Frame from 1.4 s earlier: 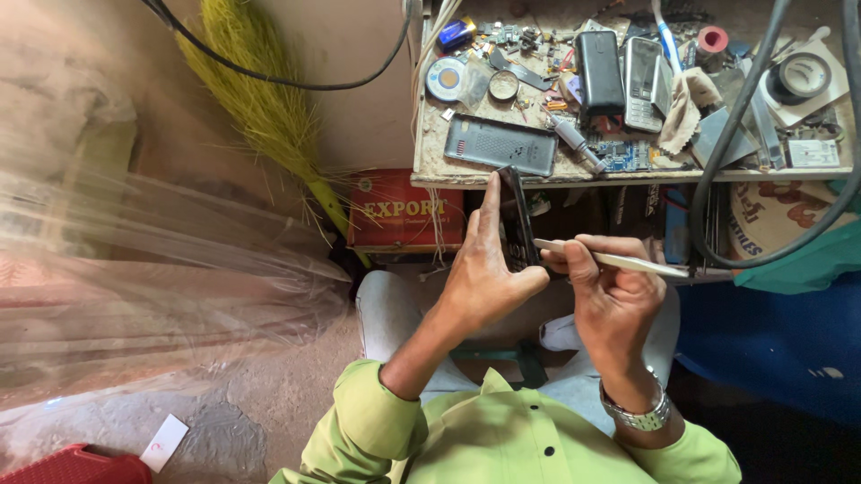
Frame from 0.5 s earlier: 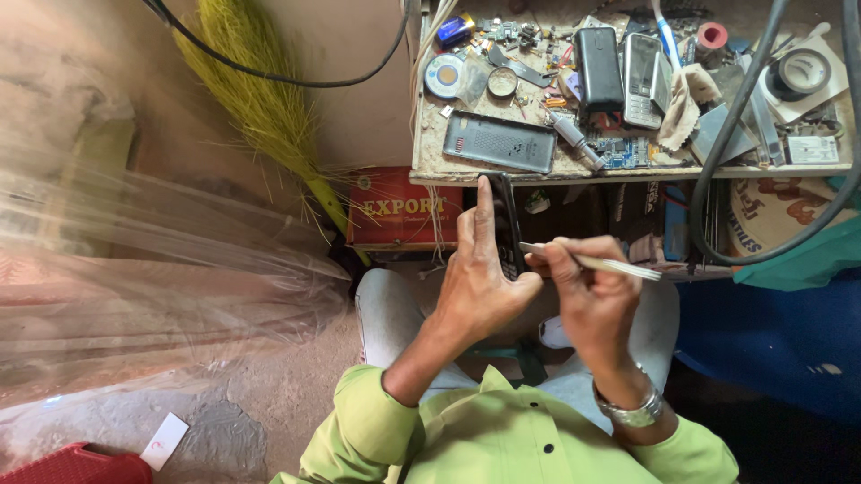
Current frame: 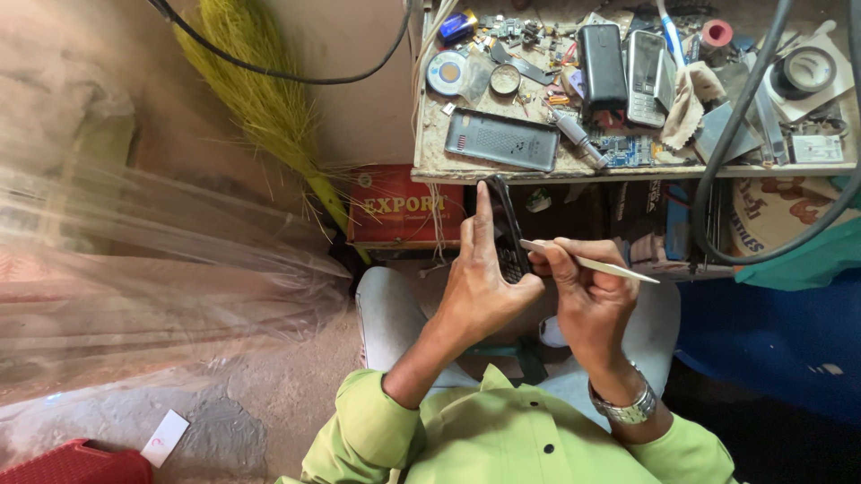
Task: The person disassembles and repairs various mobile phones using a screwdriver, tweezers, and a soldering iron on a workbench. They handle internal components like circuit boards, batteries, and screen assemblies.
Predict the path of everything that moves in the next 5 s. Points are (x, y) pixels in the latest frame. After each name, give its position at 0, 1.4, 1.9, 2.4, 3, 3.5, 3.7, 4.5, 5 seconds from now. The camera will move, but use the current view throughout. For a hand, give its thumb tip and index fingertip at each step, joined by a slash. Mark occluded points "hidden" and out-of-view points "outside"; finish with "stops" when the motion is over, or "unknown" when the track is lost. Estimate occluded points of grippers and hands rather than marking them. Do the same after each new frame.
black feature phone body with screen: (506, 231) (501, 239) (497, 242) (497, 248) (504, 272) (517, 260) (505, 255) (506, 239) (496, 222)
black phone front cover with keypad: (503, 233) (500, 239) (496, 242) (496, 248) (503, 253) (509, 258) (501, 255) (499, 239) (491, 224)
metal tweezers: (589, 262) (557, 271) (549, 280) (575, 259) (615, 263) (583, 261) (578, 263) (588, 266) (556, 275)
left hand: (534, 279)/(471, 180) (534, 271)/(470, 186) (526, 255)/(459, 192) (521, 277)/(476, 194) (478, 292)/(515, 202) (522, 280)/(492, 204) (522, 273)/(483, 198) (516, 253)/(467, 178) (497, 238)/(466, 167)
right hand: (550, 251)/(557, 242) (521, 248)/(535, 245) (516, 249)/(529, 249) (535, 249)/(540, 239) (581, 251)/(578, 246) (542, 245)/(548, 237) (538, 248)/(544, 240) (551, 246)/(544, 230) (516, 276)/(519, 243)

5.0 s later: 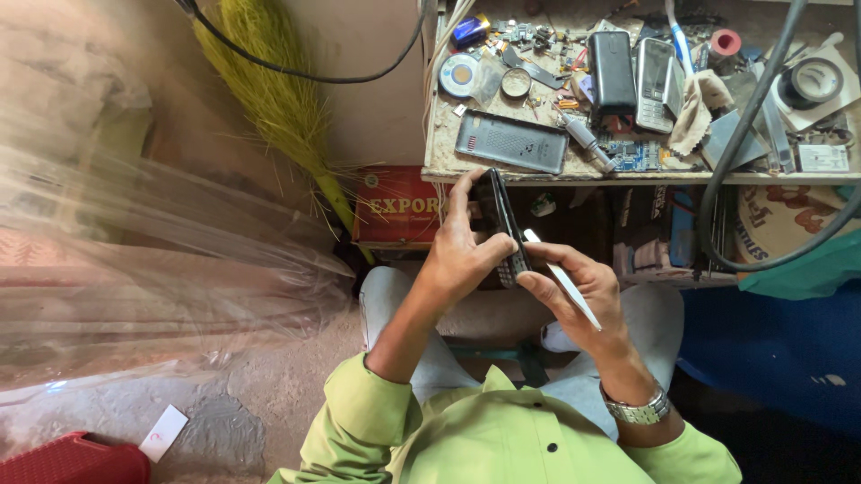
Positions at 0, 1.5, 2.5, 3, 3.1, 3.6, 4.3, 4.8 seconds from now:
black feature phone body with screen: (506, 226) (505, 215) (505, 226) (505, 234) (505, 235) (509, 242) (514, 247) (487, 225)
black phone front cover with keypad: (500, 227) (503, 217) (503, 228) (504, 235) (504, 236) (509, 243) (514, 247) (483, 225)
metal tweezers: (564, 281) (598, 234) (611, 244) (626, 235) (623, 247) (643, 233) (640, 237) (595, 265)
left hand: (507, 242)/(477, 170) (533, 237)/(476, 165) (535, 246)/(476, 176) (530, 251)/(478, 181) (532, 253)/(480, 181) (519, 259)/(491, 190) (515, 268)/(505, 201) (481, 216)/(450, 159)
right hand: (524, 281)/(528, 248) (553, 206)/(552, 188) (553, 214)/(551, 201) (558, 216)/(555, 204) (555, 222)/(553, 208) (568, 221)/(566, 214) (567, 234)/(581, 225) (562, 264)/(550, 238)

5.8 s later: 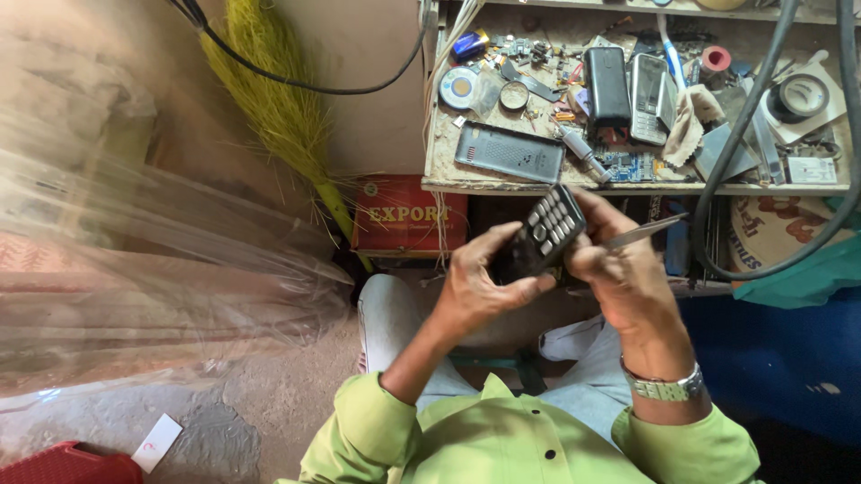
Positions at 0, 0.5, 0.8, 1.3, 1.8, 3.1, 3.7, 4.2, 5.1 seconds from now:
black feature phone body with screen: (541, 237) (534, 296) (542, 298) (539, 360) (528, 342) (524, 303) (520, 298) (518, 292) (502, 264)
black phone front cover with keypad: (538, 235) (528, 296) (538, 298) (534, 360) (524, 342) (516, 300) (515, 295) (513, 289) (497, 265)
metal tweezers: (632, 235) (579, 244) (582, 246) (566, 303) (611, 305) (595, 267) (591, 286) (589, 290) (590, 349)
left hand: (547, 283)/(526, 224) (532, 255)/(544, 226) (525, 254)/(533, 232) (528, 307)/(531, 301) (524, 277)/(522, 280) (526, 240)/(512, 243) (521, 231)/(507, 236) (519, 226)/(503, 231) (480, 199)/(471, 209)
right hand: (588, 256)/(563, 201) (550, 264)/(530, 262) (551, 257)/(542, 269) (549, 311)/(550, 327) (607, 304)/(582, 317) (553, 267)/(547, 269) (546, 284)/(545, 285) (544, 290)/(542, 291) (539, 321)/(546, 313)

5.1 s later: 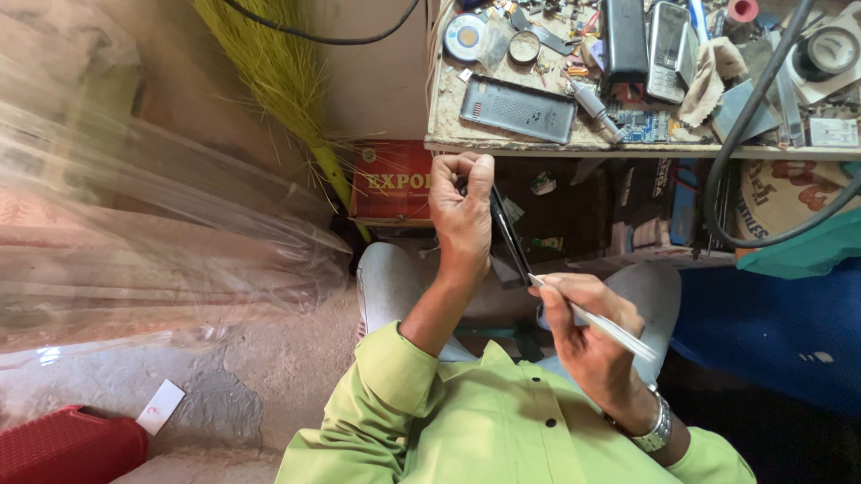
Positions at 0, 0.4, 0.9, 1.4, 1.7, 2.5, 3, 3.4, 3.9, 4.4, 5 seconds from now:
black feature phone body with screen: (506, 231) (500, 229) (533, 206) (558, 156) (577, 148) (720, 210) (717, 204) (713, 208) (716, 203) (605, 205) (554, 235)
black phone front cover with keypad: (500, 233) (496, 230) (527, 195) (522, 138) (497, 122) (624, 42) (649, 31) (657, 23) (670, 24) (664, 30) (664, 30)
metal tweezers: (595, 319) (638, 290) (565, 245) (570, 192) hidden hidden hidden (715, 233) (718, 234) (679, 235) (633, 237)
left hand: (485, 162)/(476, 173) (483, 158)/(475, 167) (571, 170)/(521, 103) (553, 152)/(523, 85) (501, 109)/(509, 65) outside/(612, 13) (667, 17)/outside (620, 12)/outside (667, 35)/outside (583, 158)/(592, 162) (532, 200)/(541, 218)
right hand: (544, 289)/(551, 282) (593, 260)/(578, 244) (535, 242)/(514, 208) (548, 198)/(535, 151) (576, 186)/(553, 142) (761, 243)/(697, 197) (754, 238)/(695, 190) (749, 239)/(692, 193) (754, 234)/(697, 184) (650, 218)/(590, 201) (585, 214)/(571, 205)

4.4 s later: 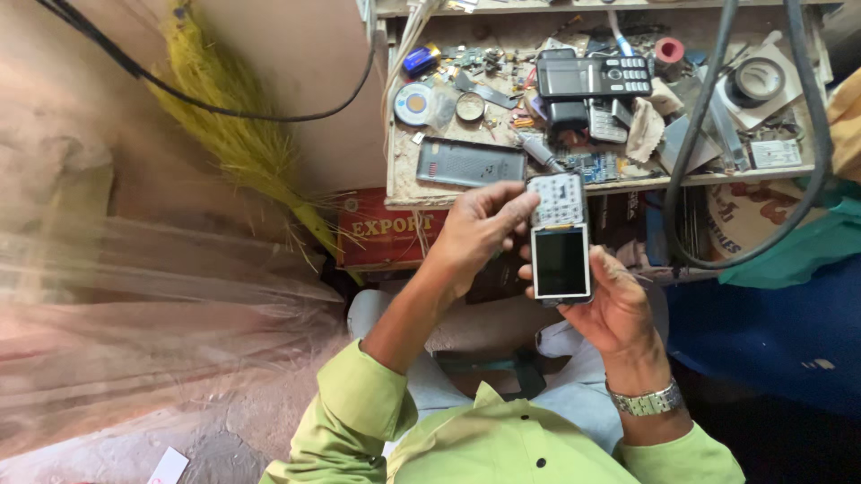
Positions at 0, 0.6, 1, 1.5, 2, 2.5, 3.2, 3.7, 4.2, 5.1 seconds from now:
black feature phone body with screen: (560, 238) (518, 271) (508, 273) (510, 281) (513, 274) (491, 238) (496, 223) (489, 206) (480, 211) (483, 214)
metal tweezers: (633, 259) (591, 265) (581, 260) (580, 263) (580, 252) (591, 228) (607, 190) (635, 186) (589, 144) (592, 182)
left hand: (531, 198)/(543, 198) (491, 241)/(504, 256) (476, 241)/(496, 252) (479, 247)/(497, 262) (474, 242)/(501, 248) (451, 225)/(475, 225) (503, 265)/(466, 183) (519, 231)/(465, 171) (517, 235)/(465, 172) (515, 237)/(469, 180)
right hand: (602, 248)/(547, 234) (543, 249)/(530, 240) (534, 249)/(513, 239) (526, 254)/(516, 239) (541, 240)/(518, 239) (546, 243)/(512, 225) (558, 195)/(541, 187) (589, 177)/(571, 156) (590, 197)/(593, 152) (560, 185)/(580, 180)

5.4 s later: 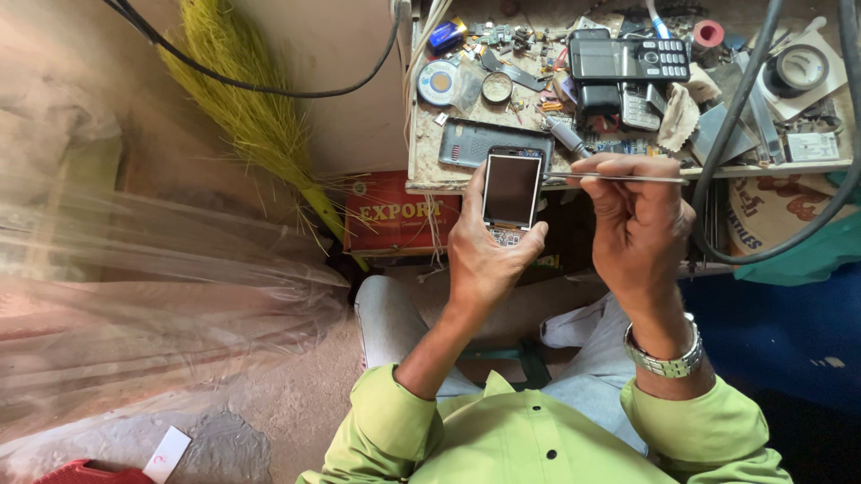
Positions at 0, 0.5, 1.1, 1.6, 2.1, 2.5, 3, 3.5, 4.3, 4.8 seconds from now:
black feature phone body with screen: (511, 202) (510, 207) (507, 210) (510, 215) (515, 223) (515, 226) (511, 220) (509, 218) (509, 211) (502, 225)
metal tweezers: (619, 176) (623, 173) (622, 166) (643, 164) (595, 161) (583, 161) (648, 152) (614, 161) (567, 179) hidden
left hand: (542, 226)/(485, 159) (537, 232)/(478, 162) (538, 237)/(487, 165) (524, 243)/(478, 165) (530, 249)/(485, 171) (527, 252)/(485, 178) (530, 250)/(479, 173) (533, 252)/(488, 174) (527, 244)/(492, 168) (456, 216)/(491, 175)
right hand: (590, 176)/(609, 173) (591, 172)/(607, 169) (598, 171)/(606, 164) (611, 168)/(626, 164) (566, 164)/(581, 160) (560, 162)/(575, 154) (636, 146)/(631, 137) (581, 176)/(568, 173) (524, 218)/(554, 178) (519, 314)/(521, 276)

